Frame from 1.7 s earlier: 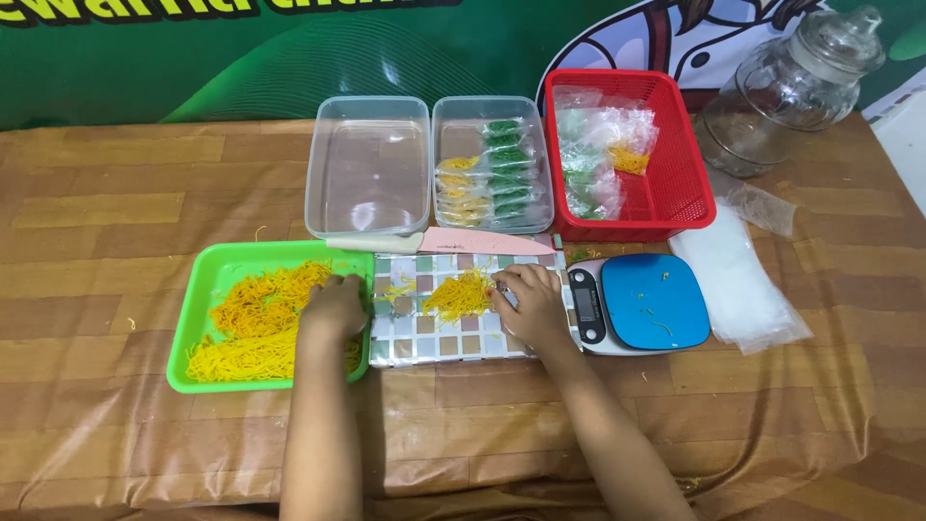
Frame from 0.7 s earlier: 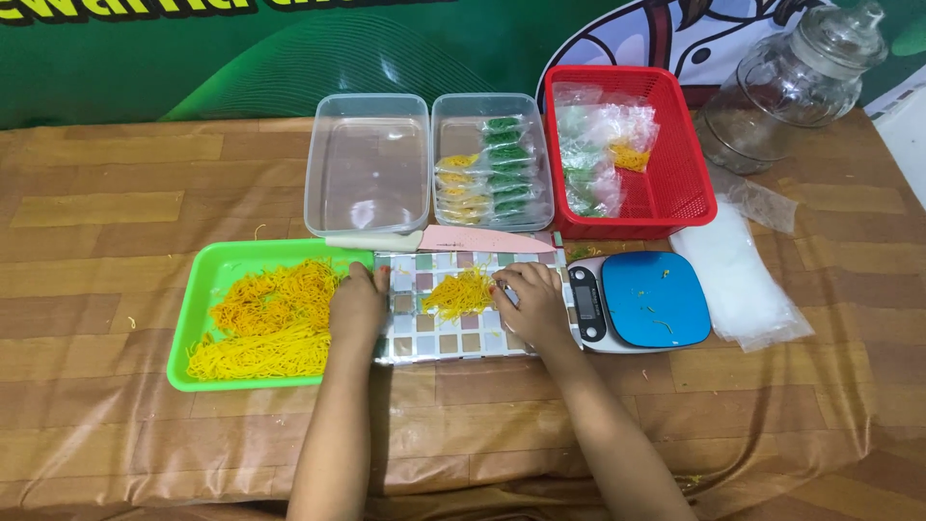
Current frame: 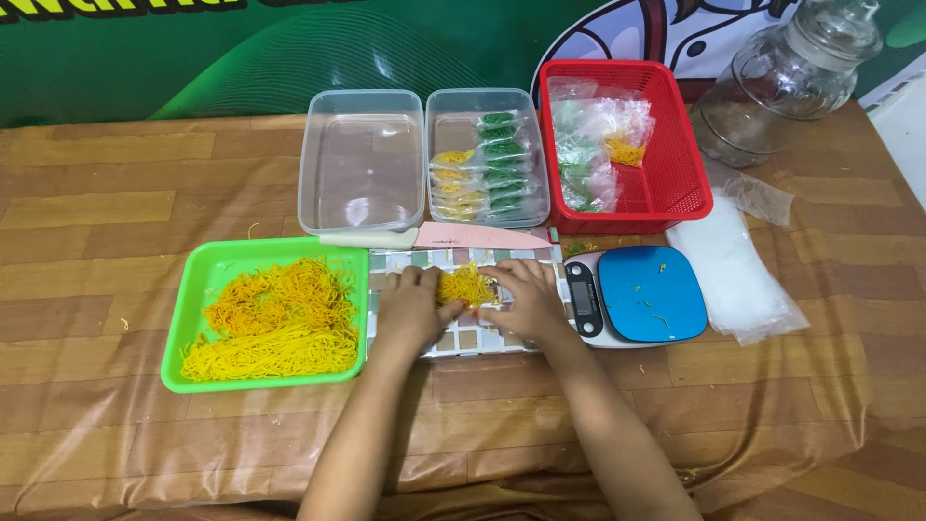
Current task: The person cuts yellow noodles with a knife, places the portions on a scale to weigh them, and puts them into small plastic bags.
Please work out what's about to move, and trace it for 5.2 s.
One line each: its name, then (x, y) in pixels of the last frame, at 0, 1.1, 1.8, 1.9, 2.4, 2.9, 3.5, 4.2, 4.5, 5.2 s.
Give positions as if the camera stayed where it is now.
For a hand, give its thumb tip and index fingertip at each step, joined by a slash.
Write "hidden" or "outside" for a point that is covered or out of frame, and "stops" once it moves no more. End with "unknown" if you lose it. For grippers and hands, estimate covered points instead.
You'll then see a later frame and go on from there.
clump of cut yellow noodles: (464, 287) (493, 273) stops
left hand: (456, 302)/(435, 275) (474, 263)/(476, 253) (471, 272)/(468, 248) (477, 270)/(473, 255) (469, 264)/(475, 250) (482, 278)/(484, 253) (476, 265)/(476, 254) (467, 263)/(470, 252) (478, 268)/(474, 257) (464, 272)/(466, 252)
right hand: (478, 311)/(485, 271) (505, 275)/(505, 261) (505, 278)/(503, 261) (505, 279)/(505, 263) (510, 273)/(505, 262) (513, 270)/(508, 259) (503, 275)/(504, 267) (508, 282)/(501, 261) (513, 268)/(512, 260) (519, 271)/(516, 256)

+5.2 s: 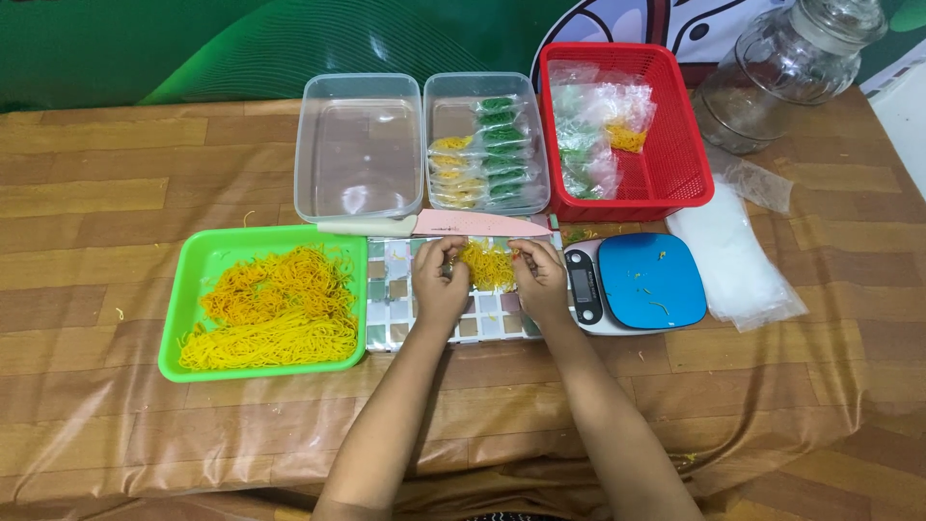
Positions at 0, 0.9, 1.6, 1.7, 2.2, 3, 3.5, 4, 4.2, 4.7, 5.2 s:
clump of cut yellow noodles: (488, 265) (489, 263) (489, 261) (493, 263) (493, 260) (491, 262) (482, 262) (473, 262) (471, 264) (466, 270) (480, 272)
left hand: (460, 262)/(461, 241) (454, 257)/(454, 231) (473, 270)/(474, 258) (474, 263)/(475, 253) (459, 253)/(462, 239) (460, 262)/(466, 236) (410, 248)/(405, 218) (402, 249)/(389, 219) stops
right hand: (515, 260)/(511, 246) (518, 260)/(514, 241) (507, 266)/(504, 253) (511, 261)/(510, 251) (518, 258)/(517, 242) (522, 260)/(515, 243) (516, 259)/(515, 242) (461, 289)/(490, 236) (455, 291)/(487, 237) (463, 261)/(467, 248) (503, 248)/(494, 232)

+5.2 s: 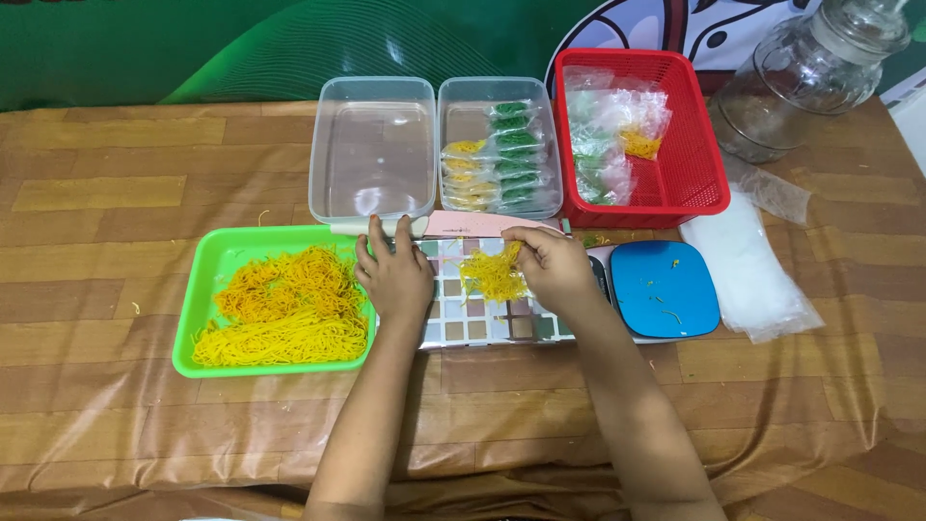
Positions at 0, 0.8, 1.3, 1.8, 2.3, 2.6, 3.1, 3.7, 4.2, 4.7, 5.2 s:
clump of cut yellow noodles: (493, 274) (488, 276) (476, 268) (493, 266) (548, 237) (657, 237) (671, 274) (667, 280) (665, 285) stops
right hand: (517, 251)/(508, 235) (502, 282)/(512, 245) (470, 285)/(483, 254) (491, 267)/(494, 245) (543, 240)/(543, 222) (656, 234)/(660, 217) (672, 277)/(684, 257) (687, 278)/(687, 263) (689, 277)/(690, 263) (652, 264)/(650, 251) (502, 298)/(500, 285)

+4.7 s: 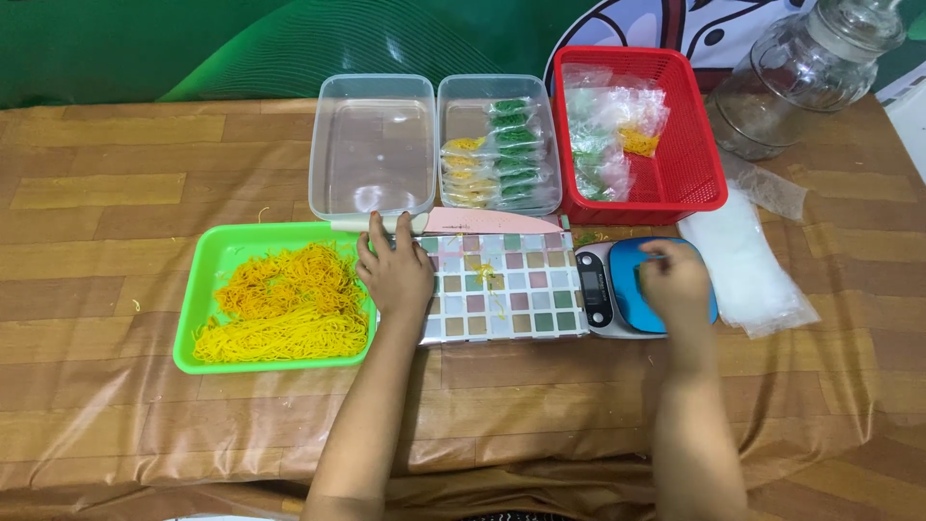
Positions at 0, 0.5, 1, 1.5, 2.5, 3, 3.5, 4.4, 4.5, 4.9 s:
small pinch of yellow noodles: hidden hidden hidden hidden (695, 266) (740, 240) (764, 208) (480, 275) stops
right hand: (649, 261)/(648, 248) (500, 295)/(498, 282) (510, 294)/(506, 280) (650, 280)/(658, 259) (695, 263)/(698, 254) (750, 240)/(754, 230) (776, 204)/(789, 196) (501, 289)/(496, 259) (500, 313)/(497, 269) (506, 292)/(491, 276)

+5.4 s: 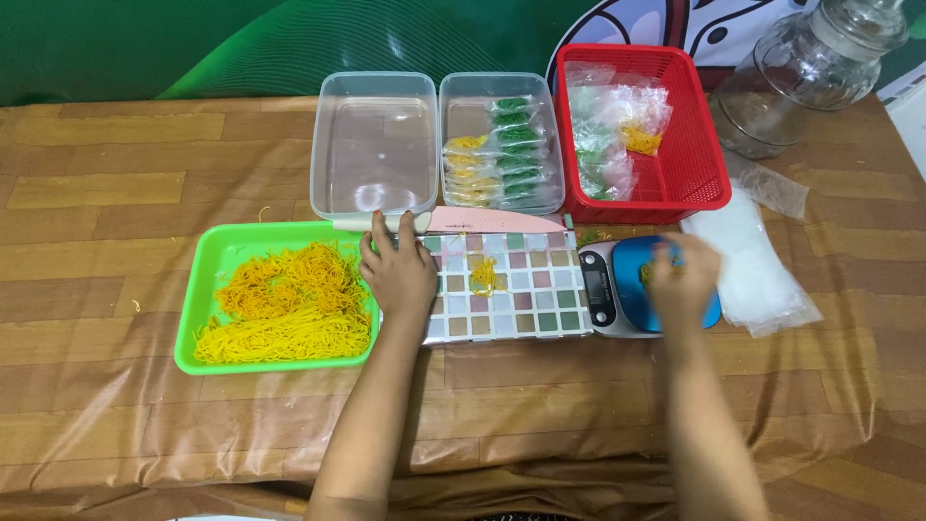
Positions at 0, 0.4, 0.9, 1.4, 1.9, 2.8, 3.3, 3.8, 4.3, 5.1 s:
small clear plastic bag: hidden (755, 278) (784, 250) (592, 228) (489, 232) (490, 237) (491, 244) (498, 250) (489, 247) (486, 261)
left hand: (418, 247)/(407, 216) (419, 247)/(408, 216) (420, 247)/(409, 215) (420, 247)/(409, 215) (421, 244)/(411, 216) (453, 249)/(453, 232) (495, 276)/(482, 273) (482, 258)/(474, 250) stops
right hand: (661, 249)/(666, 238) (729, 283)/(760, 272) (805, 270)/(799, 265) (619, 244)/(611, 229) (532, 249)/(529, 234) (539, 242)/(541, 223) (496, 285)/(500, 263) (526, 261)/(522, 262) (507, 262)/(509, 254) (506, 268)/(501, 270)

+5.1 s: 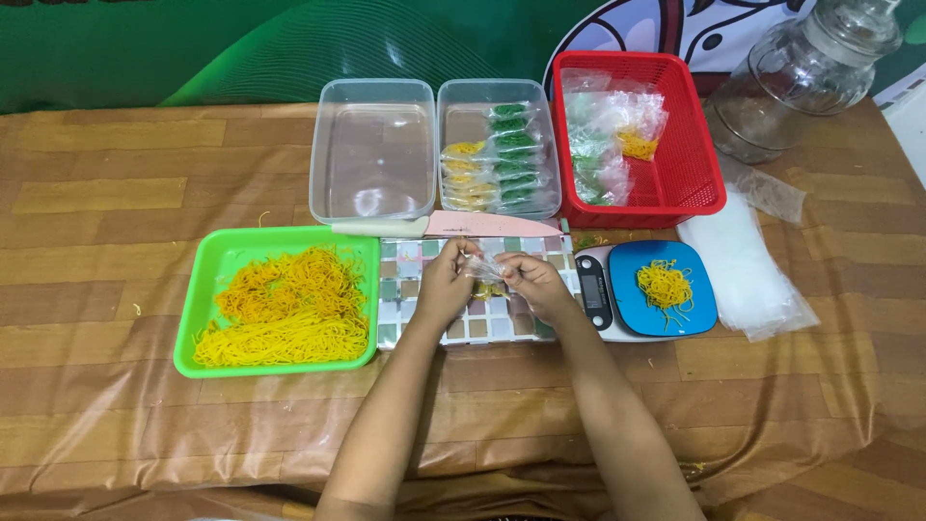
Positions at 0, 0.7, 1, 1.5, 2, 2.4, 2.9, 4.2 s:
small clear plastic bag: (485, 265) (498, 262) (498, 259) (484, 260) (508, 263) (484, 251) (479, 250) (493, 252)
left hand: (479, 260)/(475, 253) (483, 273)/(490, 261) (496, 276)/(487, 271) (471, 256)/(477, 250) (494, 280)/(496, 276) (473, 260)/(464, 258) (472, 258)/(464, 251) (473, 263)/(473, 270)
right hand: (505, 272)/(500, 273) (509, 261)/(514, 250) (516, 262)/(514, 251) (492, 281)/(500, 278) (522, 256)/(524, 243) (498, 270)/(508, 241) (496, 274)/(486, 260) (499, 269)/(509, 242)

